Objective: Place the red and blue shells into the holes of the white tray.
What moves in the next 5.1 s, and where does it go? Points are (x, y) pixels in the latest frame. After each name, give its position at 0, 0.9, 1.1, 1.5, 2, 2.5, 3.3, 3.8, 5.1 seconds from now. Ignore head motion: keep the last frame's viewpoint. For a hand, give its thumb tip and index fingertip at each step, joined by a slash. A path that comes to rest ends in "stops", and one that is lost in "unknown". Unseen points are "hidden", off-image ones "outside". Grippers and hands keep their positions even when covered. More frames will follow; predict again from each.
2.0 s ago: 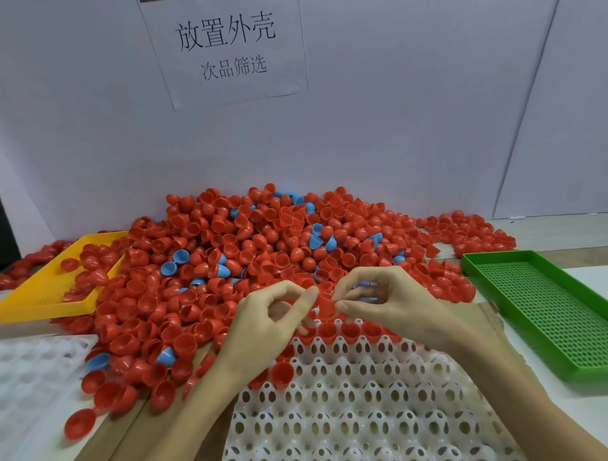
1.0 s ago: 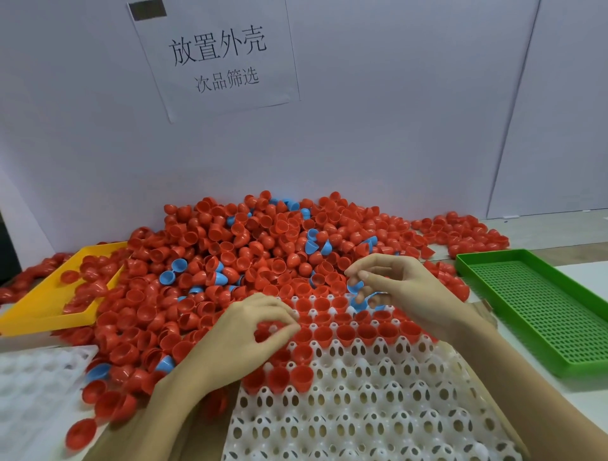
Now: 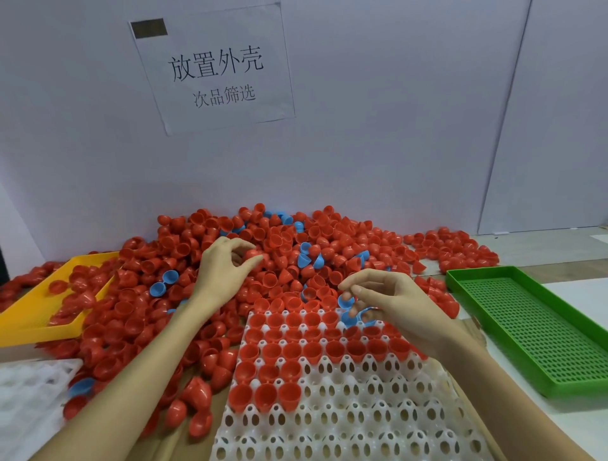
red hinged shell: (254, 259) (314, 305) (314, 305) (306, 341) (316, 356) (310, 389) (309, 380) stops
left hand: (260, 258)/(254, 251) (306, 317)/(304, 291) (303, 306)/(304, 295) (293, 298)/(302, 334) (268, 285)/(283, 316) (302, 387)/(289, 371) unknown
right hand: (352, 287)/(340, 289) (328, 319)/(315, 298) (327, 311)/(316, 297) (323, 335)/(303, 324) (319, 352)/(320, 346) (314, 387)/(314, 375) unknown

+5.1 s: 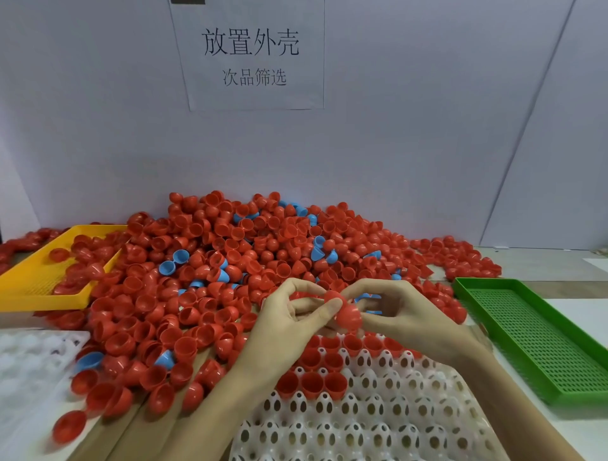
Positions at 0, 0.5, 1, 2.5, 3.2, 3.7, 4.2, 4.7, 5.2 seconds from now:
red hinged shell: (342, 310) (365, 376) (358, 377) stops
red hinged shell: hidden hidden hidden (349, 296) (345, 331) (384, 380) stops
left hand: (335, 300)/(325, 291) (313, 292)/(317, 306) (312, 289)/(313, 316) (340, 301)/(342, 308) (301, 271)/(334, 331) (368, 353)/(357, 352) (377, 377)/(370, 361) (364, 345)/(354, 342) (332, 310)/(334, 295)
right hand: (347, 313)/(336, 302) (369, 367)/(359, 365) (357, 336)/(355, 338) (373, 291)/(359, 304) (352, 332)/(343, 324) (376, 378)/(374, 371) (393, 282)/(383, 288) (377, 270)/(372, 253) (376, 264)/(371, 265)

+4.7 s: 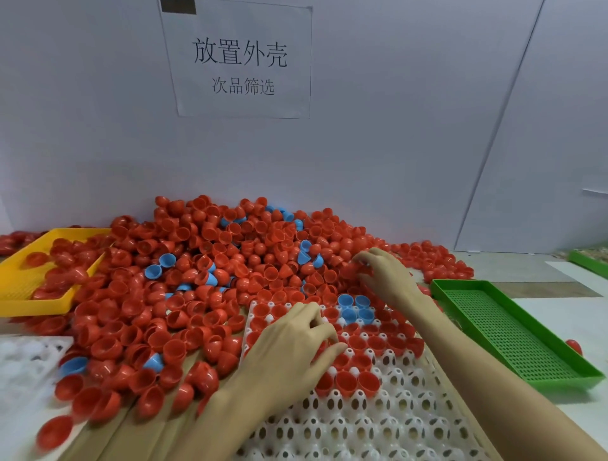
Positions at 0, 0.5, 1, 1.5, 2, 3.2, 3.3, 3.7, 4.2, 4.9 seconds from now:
red hinged shell: hidden hidden (339, 322) (372, 329) (388, 375) stops
blue hinged shell: hidden (362, 287) (362, 287) (362, 287) (362, 287) (331, 304) (329, 306) (357, 326) (412, 376) (412, 377)
left hand: (350, 342)/(340, 340) (320, 309)/(322, 296) (329, 304)/(334, 295) (318, 299)/(327, 295) (298, 290)/(310, 299) (337, 305)/(336, 282) (331, 301)/(332, 282) (351, 320)/(347, 289) (321, 307)/(332, 322) (307, 297)/(312, 316)
right hand: (360, 273)/(355, 257) (360, 266)/(355, 268) (346, 312)/(334, 308) (374, 332)/(370, 326) (382, 378)/(378, 370) (334, 302)/(323, 293) (338, 304)/(322, 295) (361, 325)/(360, 324) (404, 371)/(399, 364) (368, 295)/(366, 299)

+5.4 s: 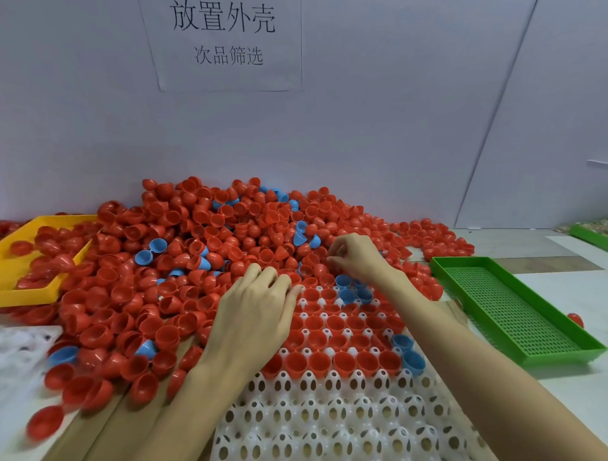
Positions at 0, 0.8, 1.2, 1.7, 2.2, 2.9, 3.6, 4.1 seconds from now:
red hinged shell: hidden (339, 302) (330, 302) (412, 305) (437, 359) stops
red hinged shell: hidden hidden hidden hidden hidden hidden (319, 304) (315, 290)
left hand: (294, 287)/(283, 298) (330, 294)/(344, 298) (323, 303)/(341, 309) (316, 283)/(324, 292) (296, 273)/(310, 285) (286, 271)/(302, 284) (323, 292)/(326, 282) (329, 309)/(320, 266)
right hand: (330, 259)/(331, 255) (363, 294)/(359, 297) (349, 317)/(341, 298) (400, 299)/(396, 294) (432, 338)/(426, 334) (366, 260)/(369, 257) (332, 309)/(321, 301) (322, 292)/(322, 285)

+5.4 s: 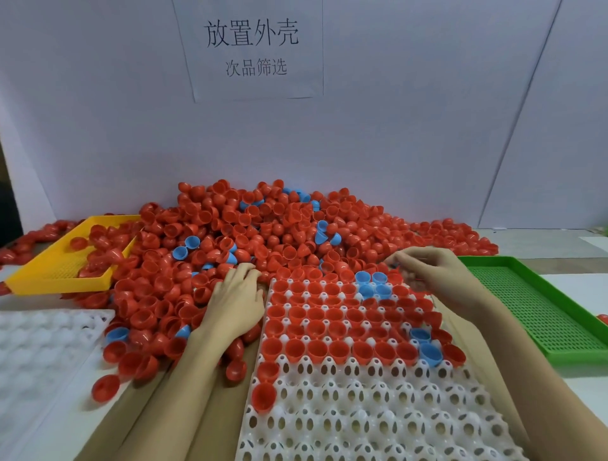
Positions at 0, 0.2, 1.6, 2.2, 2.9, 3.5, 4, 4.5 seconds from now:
red hinged shell: (265, 385) (265, 385) (265, 385) (265, 385) (265, 385) (265, 385) (264, 384) (269, 357)
red hinged shell: hidden hidden (250, 272) (341, 318) (331, 304) (290, 384) stops
left hand: (258, 287)/(259, 269) (252, 291)/(247, 274) (253, 277)/(262, 257) (341, 315)/(341, 251) (328, 290)/(333, 262) (278, 251)/(291, 260) (278, 248)/(293, 262) (272, 244)/(289, 259)
right hand: (396, 256)/(386, 265) (404, 258)/(392, 264) (410, 258)/(395, 262) (352, 312)/(344, 303) (342, 299)/(329, 298) (292, 371)/(293, 368) (266, 378)/(263, 369) (272, 357)/(271, 354)

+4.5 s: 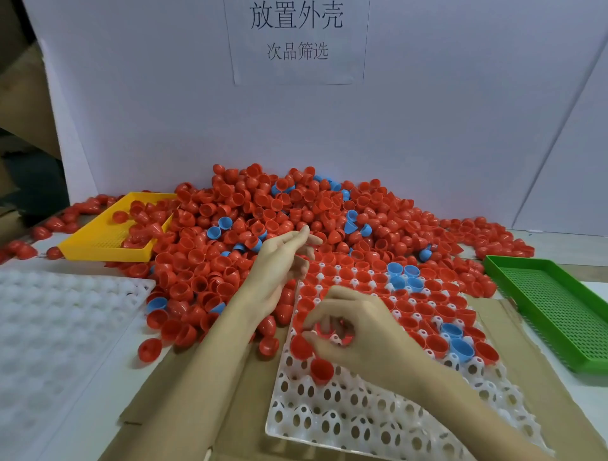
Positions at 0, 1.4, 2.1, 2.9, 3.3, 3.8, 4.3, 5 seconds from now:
red hinged shell: hidden hidden (308, 274) (293, 358) stops
left hand: (308, 228)/(323, 244) (293, 258)/(291, 241) (314, 271)/(320, 268) (309, 356)/(301, 354) (332, 258)/(331, 249) (323, 256)/(316, 249) (315, 245)/(309, 270) (336, 242)/(343, 230)
right hand: (307, 336)/(306, 333) (418, 248)/(407, 253) (429, 249)/(417, 253) (425, 252)/(414, 257) (433, 252)/(421, 255) (463, 254)/(463, 272) (461, 256)/(460, 281) (457, 257)/(453, 276)

